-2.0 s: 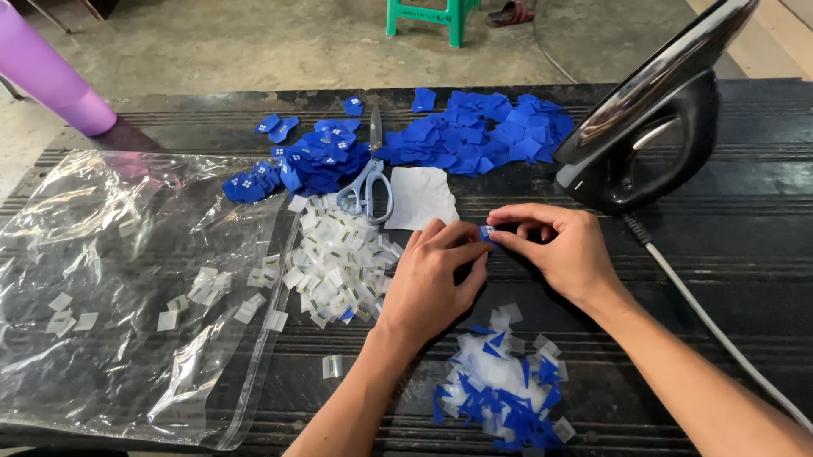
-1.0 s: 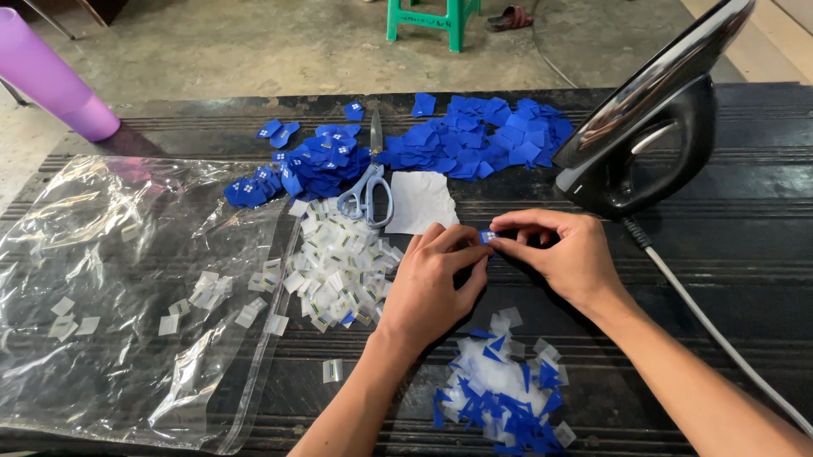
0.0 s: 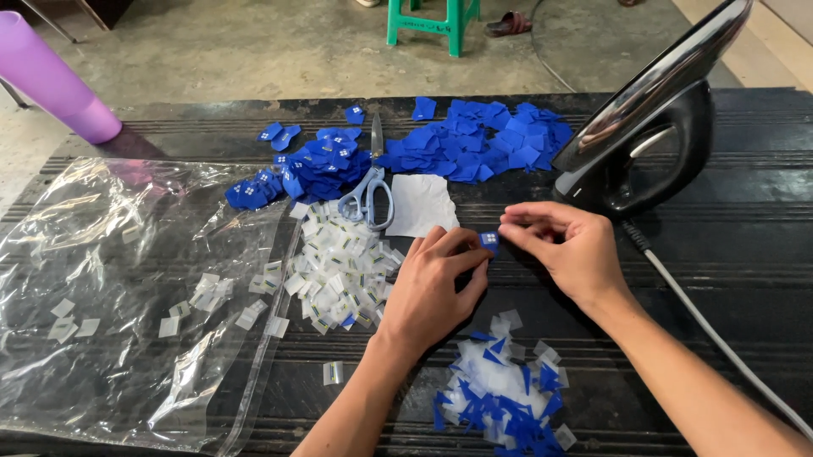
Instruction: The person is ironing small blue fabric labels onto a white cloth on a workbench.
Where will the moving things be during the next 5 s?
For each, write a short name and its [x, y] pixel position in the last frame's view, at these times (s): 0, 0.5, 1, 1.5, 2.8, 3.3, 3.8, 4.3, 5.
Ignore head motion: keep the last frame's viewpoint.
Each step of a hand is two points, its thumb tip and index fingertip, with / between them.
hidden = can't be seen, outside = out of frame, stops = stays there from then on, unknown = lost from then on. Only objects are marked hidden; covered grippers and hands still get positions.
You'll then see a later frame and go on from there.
white pressing cloth: [420, 206] [420, 206] [421, 204] [420, 189] [494, 234] [494, 241] [495, 241] [500, 242] [498, 248]
left hand: [486, 265]/[491, 258] [486, 265]/[489, 259] [438, 257]/[443, 199] [416, 208]/[419, 166] [484, 249]/[468, 209] [486, 266]/[473, 240] [491, 259]/[481, 232] stops
right hand: [501, 233]/[503, 210] [525, 222]/[511, 207] [527, 221]/[511, 206] [523, 214]/[505, 200] [514, 230]/[518, 211] [504, 255]/[502, 232] [503, 257]/[502, 234] [653, 178]/[688, 204] [661, 124]/[690, 129]

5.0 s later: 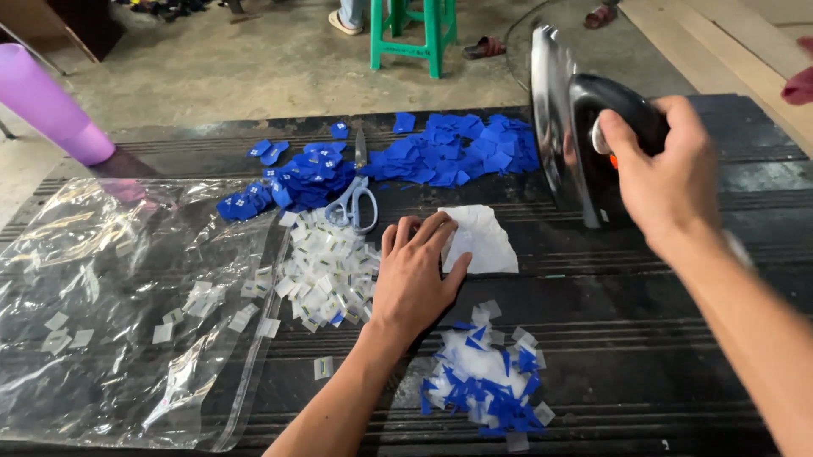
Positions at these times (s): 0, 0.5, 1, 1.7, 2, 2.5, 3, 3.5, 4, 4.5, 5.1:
black electric iron: [591, 133] [612, 214] [590, 229] [590, 227] [589, 229] [588, 231] [608, 184] [606, 125] [595, 133] stops
left hand: [469, 256]/[455, 227] [470, 257]/[457, 228] [470, 257]/[457, 225] [470, 257]/[457, 225] [470, 256]/[457, 225] [470, 257]/[457, 225] [470, 257]/[457, 227] [470, 257]/[459, 232] [479, 270]/[470, 226] [471, 273]/[466, 253] [478, 274]/[469, 237]
right hand: [609, 120]/[636, 123] [562, 168]/[621, 188] [523, 203]/[584, 211] [520, 205]/[580, 205] [521, 206]/[580, 206] [521, 210]/[576, 208] [574, 133]/[609, 150] [673, 91]/[662, 112] [656, 110]/[643, 137] [534, 202]/[547, 208] [509, 217]/[506, 213]

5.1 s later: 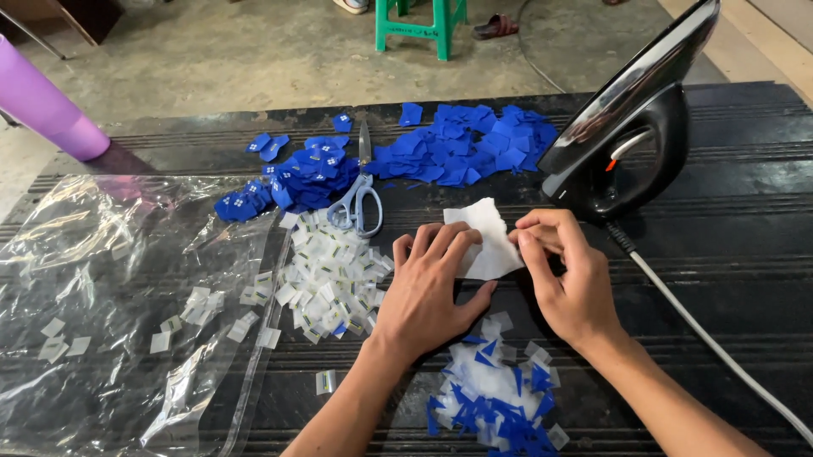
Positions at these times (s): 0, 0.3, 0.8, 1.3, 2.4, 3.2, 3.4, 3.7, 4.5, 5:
white pressing cloth: [483, 240] [468, 238] [467, 227] [468, 227] [413, 210] [404, 211] stops
left hand: [488, 289]/[479, 248] [487, 292]/[478, 254] [461, 254]/[461, 255] [459, 258]/[462, 241] [425, 223]/[411, 218] [481, 251]/[478, 244] [480, 247]/[481, 245] stops
right hand: [524, 230]/[519, 224] [518, 255]/[505, 239] [523, 245]/[497, 235] [506, 259]/[487, 249] [497, 253]/[496, 248] [486, 251]/[482, 230] [484, 255]/[491, 219] [483, 253]/[490, 239] [488, 250]/[487, 242] [498, 235]/[500, 228]

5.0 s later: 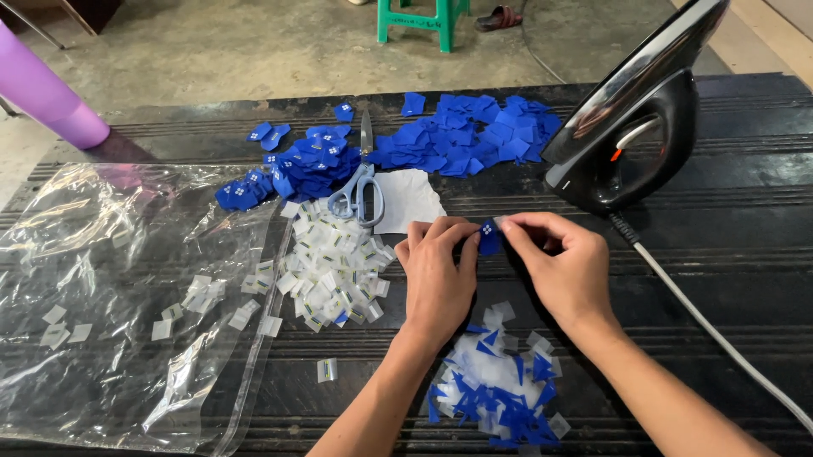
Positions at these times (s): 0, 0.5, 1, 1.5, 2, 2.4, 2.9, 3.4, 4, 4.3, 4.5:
clear logo transfer film: [500, 222] [506, 334] hidden hidden hidden hidden hidden hidden hidden hidden hidden
blue fabric label: hidden hidden hidden hidden hidden hidden hidden hidden [476, 201] [486, 226] [486, 230]
left hand: [476, 235]/[481, 235] [471, 235]/[479, 229] [474, 240]/[473, 223] [476, 237]/[472, 222] [286, 148]/[285, 146] [337, 154]/[341, 146] [451, 222]/[453, 215] [446, 233]/[453, 216] [442, 242]/[467, 206] [454, 245]/[457, 200] [453, 247]/[469, 205]
right hand: [501, 225]/[502, 217] [513, 340]/[513, 330] [514, 299]/[508, 289] [488, 246]/[488, 215] [498, 240]/[494, 223] [494, 241]/[488, 225] [476, 204]/[464, 193] [471, 197]/[468, 181] [492, 233]/[484, 209] [503, 248]/[487, 229] [513, 228]/[497, 217]

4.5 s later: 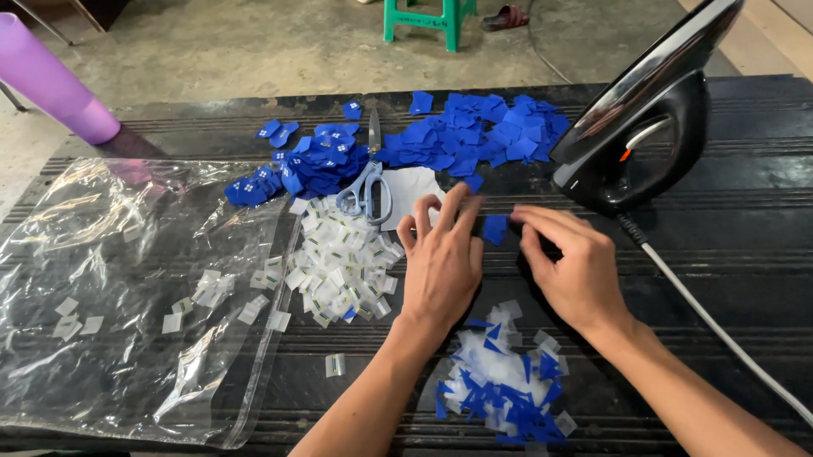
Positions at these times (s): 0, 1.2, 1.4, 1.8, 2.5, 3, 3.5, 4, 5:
clear logo transfer film: hidden hidden hidden hidden [416, 195] [499, 222] [491, 229] stops
left hand: [462, 246]/[478, 204] [419, 232]/[431, 215] [367, 248]/[359, 236] [367, 256]/[355, 242] [416, 202]/[424, 195] [495, 227]/[500, 220] [487, 244]/[484, 235] stops
right hand: [523, 227]/[507, 216] [509, 230]/[509, 214] [511, 230]/[510, 215] [511, 232]/[507, 216] [515, 225]/[508, 210] [500, 237]/[500, 227] [501, 230]/[495, 225] [498, 233]/[495, 229] [496, 230]/[494, 222]

